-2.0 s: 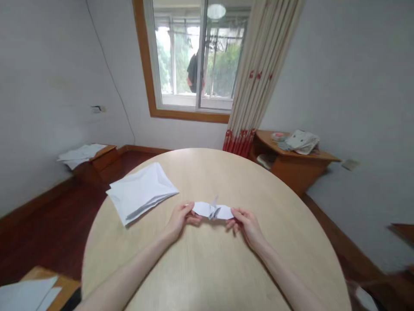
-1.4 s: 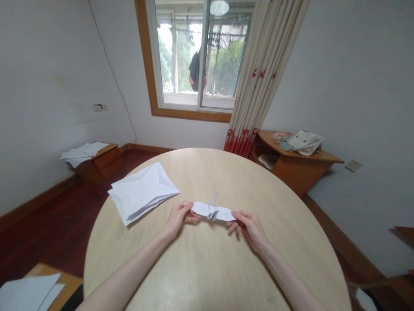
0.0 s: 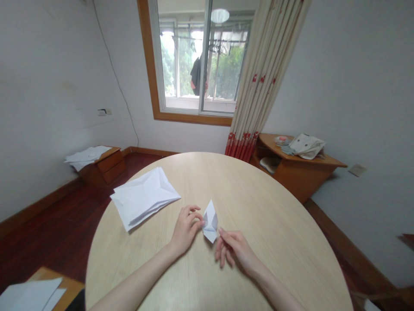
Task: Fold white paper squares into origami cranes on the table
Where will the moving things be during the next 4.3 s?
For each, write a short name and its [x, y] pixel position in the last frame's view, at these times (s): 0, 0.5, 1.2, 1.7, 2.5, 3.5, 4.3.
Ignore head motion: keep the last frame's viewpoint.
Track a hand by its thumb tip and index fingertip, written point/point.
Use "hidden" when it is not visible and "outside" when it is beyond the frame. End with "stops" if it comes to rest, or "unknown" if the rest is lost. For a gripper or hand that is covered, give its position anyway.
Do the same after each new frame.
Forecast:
white origami crane: [211, 224] [213, 228] [214, 232] [215, 229] [213, 231] [216, 235] [218, 231]
left hand: [202, 220]/[203, 222] [207, 224]/[206, 227] [202, 226]/[211, 220] [204, 225]/[208, 221] [208, 227]/[208, 229] [212, 230]/[213, 229] [218, 240]/[217, 244]
right hand: [219, 227]/[217, 252] [218, 229]/[221, 234] [219, 228]/[221, 236] [219, 227]/[220, 234] [220, 230]/[219, 237] [221, 224]/[221, 229] [228, 219]/[229, 224]

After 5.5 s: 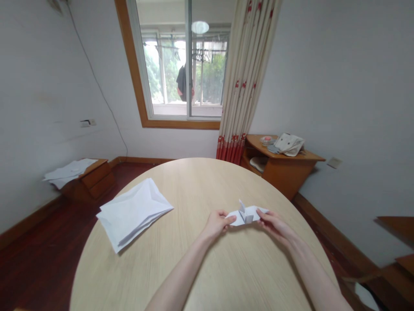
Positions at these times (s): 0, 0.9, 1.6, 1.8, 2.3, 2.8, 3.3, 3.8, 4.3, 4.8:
white origami crane: [246, 216] [260, 215] stops
white paper square: [134, 211] [134, 211] [134, 211] [134, 211] [134, 211] [134, 211] [133, 210] [134, 211] [132, 203] [169, 203]
left hand: [239, 216]/[233, 222] [235, 214]/[238, 208] [240, 210]/[240, 208] [240, 209]/[240, 206] [230, 199]/[231, 196] [179, 209]/[183, 203] [149, 214]/[147, 204] [145, 217]/[148, 213] [139, 212]/[142, 202] [159, 227]/[175, 210]
right hand: [254, 212]/[255, 213] [273, 209]/[276, 207] [276, 207]/[277, 205] [278, 205]/[279, 203] [278, 210]/[280, 200] [215, 230]/[209, 223] [185, 223]/[177, 215] [184, 225]/[175, 221] [190, 217]/[187, 214] [206, 209]/[204, 207]

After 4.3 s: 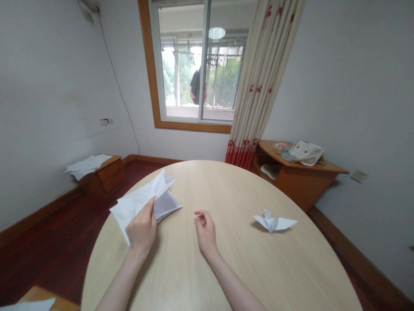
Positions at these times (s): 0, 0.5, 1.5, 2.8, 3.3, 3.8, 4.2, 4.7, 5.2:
white paper square: [144, 199] [179, 202] [202, 225] [208, 235] [208, 236] [211, 242] [214, 242] [213, 239] [213, 238]
left hand: [150, 208]/[153, 198] [168, 224]/[185, 210] [206, 247]/[212, 242] [212, 262]/[209, 231] [210, 269]/[210, 233] [205, 294]/[212, 240] [202, 287]/[214, 241] [206, 273]/[214, 248] [202, 256]/[211, 250]
right hand: [198, 218]/[195, 215] [214, 212]/[212, 210] [231, 240]/[222, 235] [218, 250]/[210, 230] [219, 256]/[213, 234] [226, 282]/[217, 239] [225, 272]/[217, 241] [224, 262]/[217, 244] [228, 269]/[220, 246]

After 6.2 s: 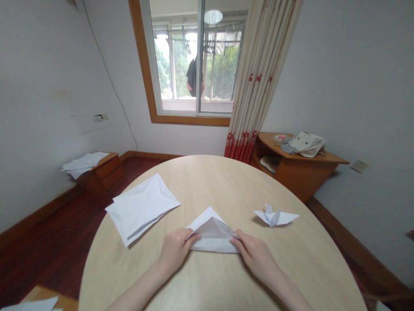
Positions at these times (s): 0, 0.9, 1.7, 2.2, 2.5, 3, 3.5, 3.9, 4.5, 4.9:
white paper square: [212, 233] [210, 238] [208, 240] [210, 242] [209, 241] [207, 237] stops
left hand: [195, 234]/[194, 242] [197, 234]/[186, 233] [196, 236]/[192, 228] [207, 250]/[209, 233] [209, 252]/[210, 231] [209, 249]/[209, 229] [206, 251]/[211, 230] [203, 249]/[206, 227] [185, 252]/[195, 228] [181, 255]/[192, 228]
right hand: [233, 237]/[234, 246] [231, 234]/[234, 240] [225, 242]/[217, 232] [215, 251]/[212, 232] [214, 254]/[212, 232] [212, 249]/[208, 227] [215, 247]/[207, 229] [220, 245]/[216, 224] [231, 244]/[222, 227] [242, 245]/[230, 228]

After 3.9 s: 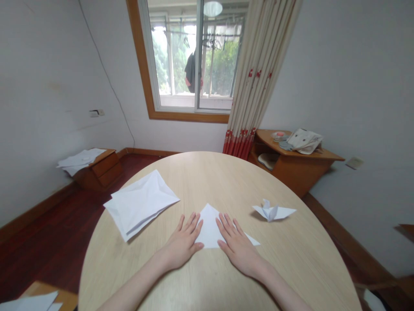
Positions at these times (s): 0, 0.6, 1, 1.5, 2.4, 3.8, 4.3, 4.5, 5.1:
white paper square: [209, 231] [206, 231] [206, 231] [207, 231] [207, 231] [210, 225] [210, 222] [209, 218] [204, 220]
left hand: [202, 243]/[205, 223] [185, 247]/[194, 223] [180, 250]/[191, 224] [174, 251]/[187, 226] [173, 251]/[184, 220] [194, 244]/[198, 211] [193, 238]/[198, 209] [193, 234]/[196, 208] [202, 245]/[210, 224]
right hand: [219, 239]/[215, 219] [230, 239]/[220, 222] [241, 239]/[229, 223] [248, 239]/[234, 224] [251, 238]/[235, 219] [226, 238]/[224, 212] [226, 234]/[227, 211] [227, 231]/[230, 210] [227, 244]/[220, 227]

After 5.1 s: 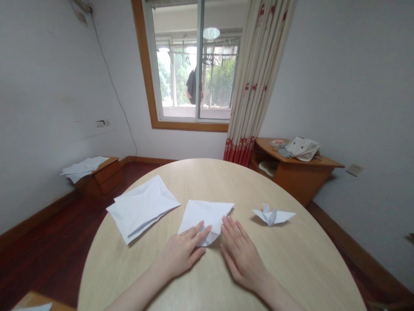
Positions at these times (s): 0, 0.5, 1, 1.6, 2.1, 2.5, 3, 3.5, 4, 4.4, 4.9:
white paper square: [205, 222] [207, 222] [208, 225] [211, 227] [210, 224] [211, 224] [212, 229] [212, 235] [212, 239] stops
left hand: [203, 249]/[211, 227] [200, 247]/[208, 233] [196, 254]/[205, 240] [208, 271]/[208, 245] [208, 267]/[211, 239] [203, 246]/[208, 236] [197, 234]/[196, 243] [196, 232]/[192, 240] [203, 243]/[192, 234] [201, 239]/[193, 233] [209, 247]/[205, 221]
right hand: [228, 246]/[220, 227] [225, 262]/[214, 242] [224, 256]/[212, 250] [218, 258]/[210, 248] [223, 244]/[215, 239] [226, 239]/[221, 246] [231, 233]/[232, 248] [231, 230]/[232, 244] [229, 233]/[232, 238] [227, 236]/[228, 233] [227, 237]/[221, 229]

